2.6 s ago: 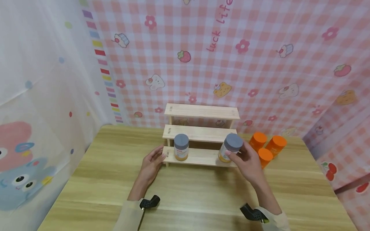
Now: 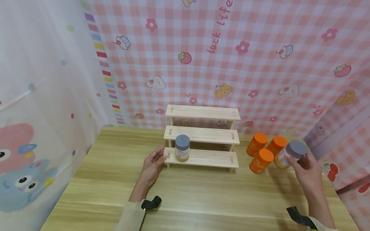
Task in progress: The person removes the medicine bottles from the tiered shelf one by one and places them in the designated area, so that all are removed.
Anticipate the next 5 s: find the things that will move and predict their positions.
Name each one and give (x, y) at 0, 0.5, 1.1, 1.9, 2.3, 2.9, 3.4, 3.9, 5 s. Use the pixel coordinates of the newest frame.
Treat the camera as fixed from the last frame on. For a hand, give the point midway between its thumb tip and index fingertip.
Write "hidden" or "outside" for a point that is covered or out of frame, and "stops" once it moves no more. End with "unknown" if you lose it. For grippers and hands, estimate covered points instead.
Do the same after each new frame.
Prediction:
gray-capped medicine bottle: (290, 155) (286, 162) (283, 165) stops
right hand: (285, 149) (281, 155) (278, 157) (280, 154) (283, 149) (273, 145) (251, 147) (232, 151) (204, 150)

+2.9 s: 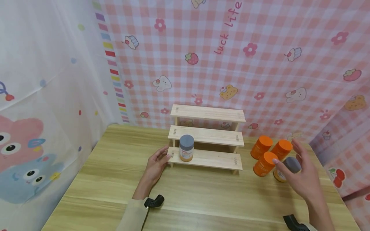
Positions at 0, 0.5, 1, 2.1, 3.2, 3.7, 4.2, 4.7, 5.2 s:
right hand: (279, 148) (256, 149) (236, 152) (208, 150) (192, 147) (188, 145) (185, 145) (186, 144) (189, 146)

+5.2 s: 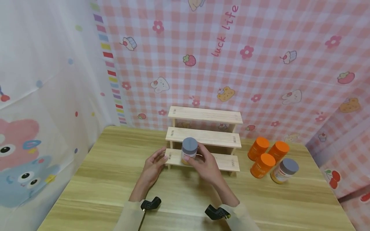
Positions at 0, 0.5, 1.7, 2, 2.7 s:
gray-capped medicine bottle: (189, 151) (198, 154) (235, 160) (246, 164) (261, 180)
right hand: (187, 147) (194, 151) (230, 157) (241, 162) (256, 175)

